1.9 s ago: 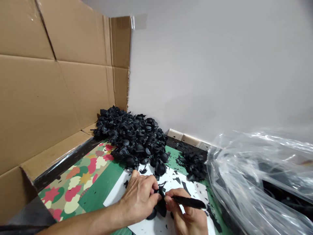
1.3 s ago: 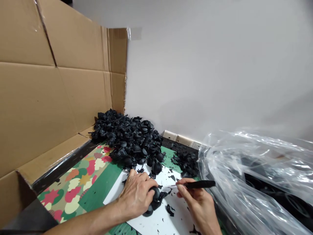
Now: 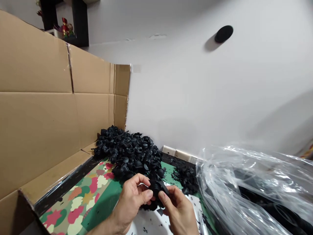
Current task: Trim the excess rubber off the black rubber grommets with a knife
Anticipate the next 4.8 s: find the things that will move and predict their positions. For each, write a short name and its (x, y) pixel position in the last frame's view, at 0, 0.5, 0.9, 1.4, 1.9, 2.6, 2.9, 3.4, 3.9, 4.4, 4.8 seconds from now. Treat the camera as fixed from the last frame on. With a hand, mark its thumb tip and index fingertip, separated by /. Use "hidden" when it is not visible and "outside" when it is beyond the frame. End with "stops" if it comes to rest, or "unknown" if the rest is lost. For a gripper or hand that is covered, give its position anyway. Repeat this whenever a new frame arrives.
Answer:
black ribbed rubber grommet: (149, 202) (155, 207) (136, 192) (152, 201) (163, 203) (153, 204) (155, 205) (155, 211) (154, 211) (155, 214) (156, 217)
black rubber piece with ragged excess: (159, 189) (168, 209) (173, 200) (171, 186) stops
left hand: (156, 192)/(149, 187) (166, 220)/(158, 210) (142, 196)/(138, 187) (164, 211)/(155, 197) (172, 206)/(162, 203) (158, 204)/(153, 200) (157, 207)/(155, 200) (156, 224)/(156, 205) (155, 226)/(156, 208) outside (161, 231)/(157, 210)
right hand: (159, 189)/(158, 193) (168, 195)/(171, 208) (180, 195)/(180, 198) (161, 199)/(159, 207) (174, 194)/(171, 206) (171, 198)/(171, 211) (167, 203)/(163, 197) (162, 205)/(157, 204) (159, 208)/(157, 216) (187, 192)/(188, 200) (175, 198)/(171, 186)

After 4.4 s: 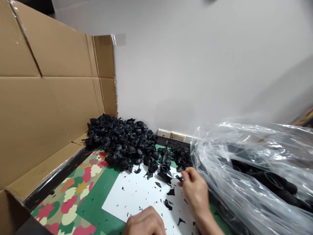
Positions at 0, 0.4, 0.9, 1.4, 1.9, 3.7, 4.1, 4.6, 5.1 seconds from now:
black-handled craft knife: (196, 213) (196, 213) (196, 213) hidden hidden hidden (170, 182) (171, 179) (170, 180)
black ribbed rubber grommet: (147, 198) (148, 200) (147, 193) (150, 194) (144, 187) (148, 182) (151, 186) stops
left hand: (162, 230)/outside (153, 212)/(149, 193) (148, 201)/(152, 193) (155, 208)/(150, 188) (145, 186)/(147, 180) (149, 190)/(149, 175) (153, 196)/(154, 181) (153, 189)/(150, 181) (151, 190)/(153, 179)
right hand: (179, 172)/(180, 179) (167, 180)/(163, 169) (157, 188)/(155, 202) (179, 170)/(177, 180) (169, 180)/(167, 177) unknown

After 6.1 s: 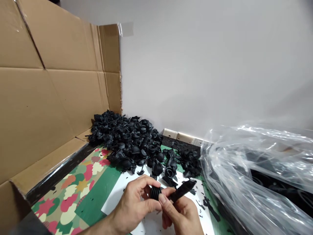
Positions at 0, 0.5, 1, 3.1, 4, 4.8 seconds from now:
black-handled craft knife: (179, 193) (177, 190) (203, 203) hidden (195, 195) (205, 205)
black ribbed rubber grommet: (155, 193) (151, 190) (151, 192) (153, 203) (152, 196) (154, 204)
left hand: (160, 206)/(160, 188) (154, 192)/(153, 189) (154, 193)/(154, 192) (156, 203)/(159, 206) (152, 197)/(155, 197) (157, 205)/(159, 206)
right hand: (160, 191)/(159, 200) (162, 190)/(159, 199) (175, 195)/(173, 193) unknown

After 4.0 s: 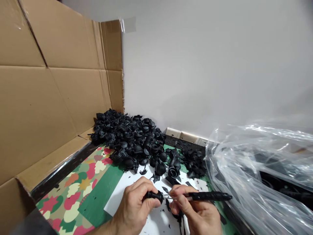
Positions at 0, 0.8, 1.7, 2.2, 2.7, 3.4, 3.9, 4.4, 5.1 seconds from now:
black-handled craft knife: (201, 196) (211, 207) (198, 200) (194, 202) (196, 200) (200, 197) (197, 199) (195, 208) (190, 206)
black ribbed rubber grommet: (155, 196) (157, 204) (154, 198) (153, 198) (152, 200) (154, 202) (153, 201) stops
left hand: (155, 197)/(158, 197) (160, 206)/(162, 207) (156, 203)/(160, 200) (156, 203)/(159, 200) (163, 206)/(161, 204) (157, 208)/(160, 202) (155, 206)/(158, 200) (163, 203)/(160, 198) (168, 204)/(162, 199)
right hand: (178, 192)/(176, 194) (181, 192)/(179, 193) (172, 197)/(172, 196) (170, 199)/(168, 198) unknown

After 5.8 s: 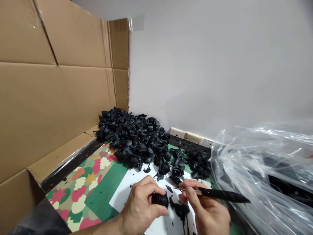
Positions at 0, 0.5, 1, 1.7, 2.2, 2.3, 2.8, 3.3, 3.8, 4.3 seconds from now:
black-handled craft knife: (215, 194) (188, 188) (172, 202) (201, 184) (212, 193) (212, 195) (197, 201) (194, 199) (205, 195) (197, 198)
black ribbed rubber grommet: (160, 200) (157, 196) (154, 198) (162, 194) (161, 193) (161, 193) (161, 197) stops
left hand: (164, 211)/(166, 197) (160, 204)/(164, 196) (156, 201)/(164, 202) (166, 201)/(170, 187) (166, 198)/(164, 189) (167, 199)/(164, 190) (166, 201)/(168, 193) (166, 201)/(169, 199) (166, 205)/(167, 198) (166, 205)/(166, 198)
right hand: (187, 184)/(186, 186) (167, 194)/(166, 198) (163, 199)/(160, 206) (183, 183)/(181, 189) (192, 186)/(181, 183) (190, 187)/(181, 183) (173, 194)/(171, 193) (170, 192)/(169, 193) (179, 188)/(177, 188) (173, 193)/(171, 194)

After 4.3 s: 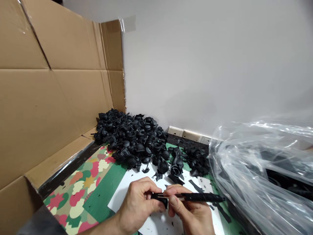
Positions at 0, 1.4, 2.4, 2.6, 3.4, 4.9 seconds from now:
black-handled craft knife: (194, 197) (183, 184) (160, 197) (186, 185) (183, 189) (158, 212)
left hand: (165, 205)/(165, 199) (158, 202)/(160, 194) (152, 198)/(159, 202) (163, 206)/(163, 198) (162, 200)/(161, 192) (154, 198)/(163, 208)
right hand: (170, 194)/(169, 194) (173, 189)/(171, 191) (167, 200)/(164, 204) (179, 189)/(179, 194) (168, 192)/(170, 199) (167, 200)/(162, 204)

